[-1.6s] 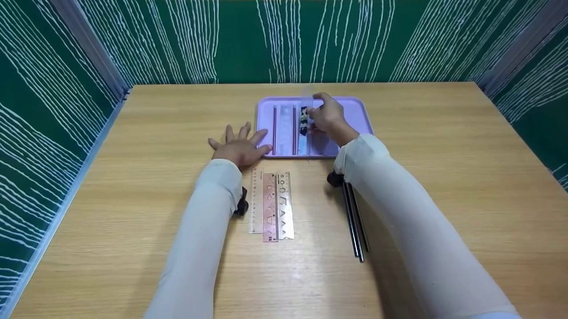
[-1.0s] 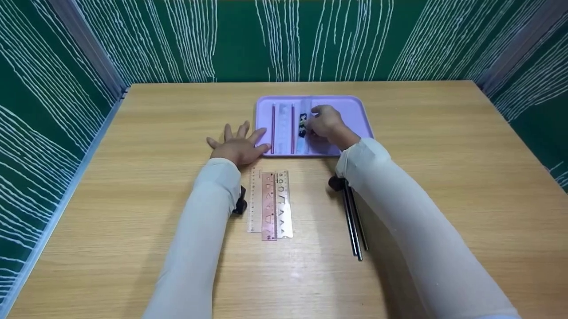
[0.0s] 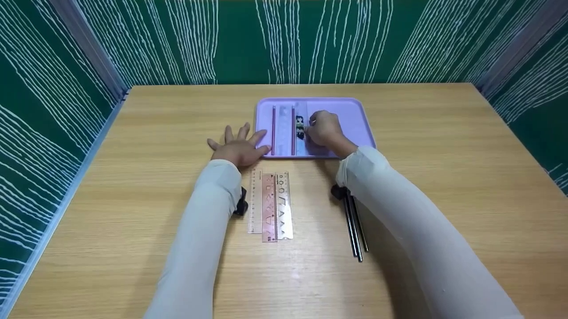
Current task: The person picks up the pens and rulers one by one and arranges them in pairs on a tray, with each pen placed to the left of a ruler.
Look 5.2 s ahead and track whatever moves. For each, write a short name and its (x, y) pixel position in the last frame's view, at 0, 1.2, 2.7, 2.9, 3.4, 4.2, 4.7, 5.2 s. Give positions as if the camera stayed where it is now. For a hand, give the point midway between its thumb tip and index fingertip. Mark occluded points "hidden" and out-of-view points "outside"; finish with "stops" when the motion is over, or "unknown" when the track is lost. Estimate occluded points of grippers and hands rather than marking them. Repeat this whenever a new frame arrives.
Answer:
black striped pencil: (356, 210) (356, 210) (356, 210) (356, 210) (354, 211) (355, 206) (352, 198) (345, 179)
right hand: (319, 124) (342, 128) (360, 182) (361, 189) (360, 199) (361, 196) (358, 188) (352, 168)

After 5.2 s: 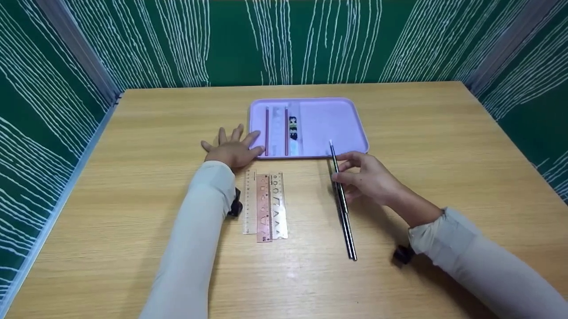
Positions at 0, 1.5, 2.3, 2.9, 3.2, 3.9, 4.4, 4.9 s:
black striped pencil: (339, 177) (312, 132) (305, 131) stops
right hand: (345, 167) (321, 122) (314, 126) (315, 125) (311, 126) (299, 150) (290, 171) (289, 186)

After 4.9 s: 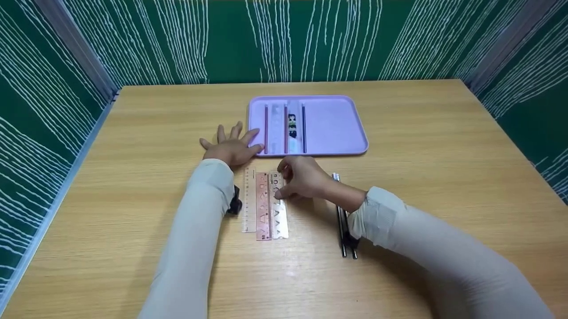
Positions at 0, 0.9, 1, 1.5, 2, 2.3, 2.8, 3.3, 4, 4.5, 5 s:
clear stencil ruler: (279, 206) (283, 199) (284, 197) (298, 180) (314, 153) (319, 139) (318, 127) (314, 129) stops
right hand: (289, 184) (296, 170) (297, 169) (312, 149) (327, 129) (334, 114) (333, 103) (330, 110) (331, 114) (337, 120) (343, 140)

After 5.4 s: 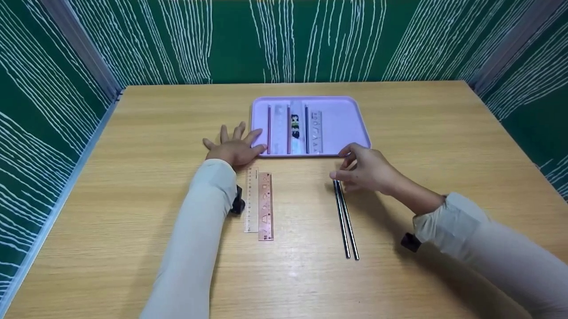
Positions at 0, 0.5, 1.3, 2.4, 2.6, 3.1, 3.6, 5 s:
black striped pencil: (347, 215) (347, 215) (351, 218) (351, 201) (350, 188) (347, 149) (335, 120) (324, 128)
right hand: (346, 165) (348, 186) (351, 200) (354, 178) (354, 165) (354, 131) (346, 103) (339, 115)

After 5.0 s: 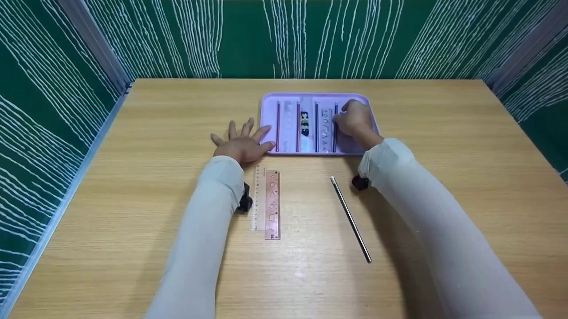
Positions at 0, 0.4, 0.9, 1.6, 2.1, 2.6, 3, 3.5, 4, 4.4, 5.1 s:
pink ruler: (272, 205) (272, 205) (272, 205) (272, 205) (272, 206) (276, 207) (286, 202) (317, 177) (343, 150) (355, 132) (353, 125)
right hand: (350, 113) (348, 112) (318, 137) (288, 175) (285, 184) (290, 184) (298, 176) (326, 153) (356, 127) (366, 112) (363, 107)

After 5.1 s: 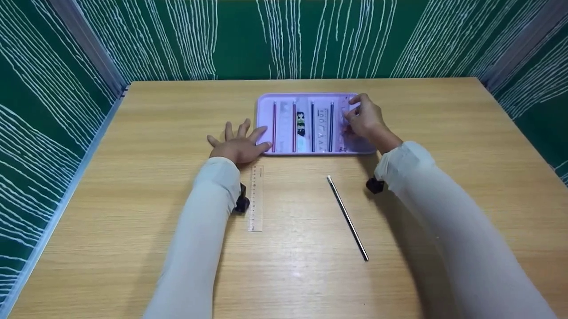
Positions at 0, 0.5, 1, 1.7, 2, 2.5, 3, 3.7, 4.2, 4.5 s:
black striped pencil: (347, 218) (347, 218) (347, 218) (347, 218) (347, 218) (347, 218) (350, 220) (359, 169) (360, 134) (359, 124)
right hand: (358, 106) (357, 112) (356, 114) (348, 148) (347, 177) (352, 203) (354, 208) (368, 156) (373, 122) (371, 112)

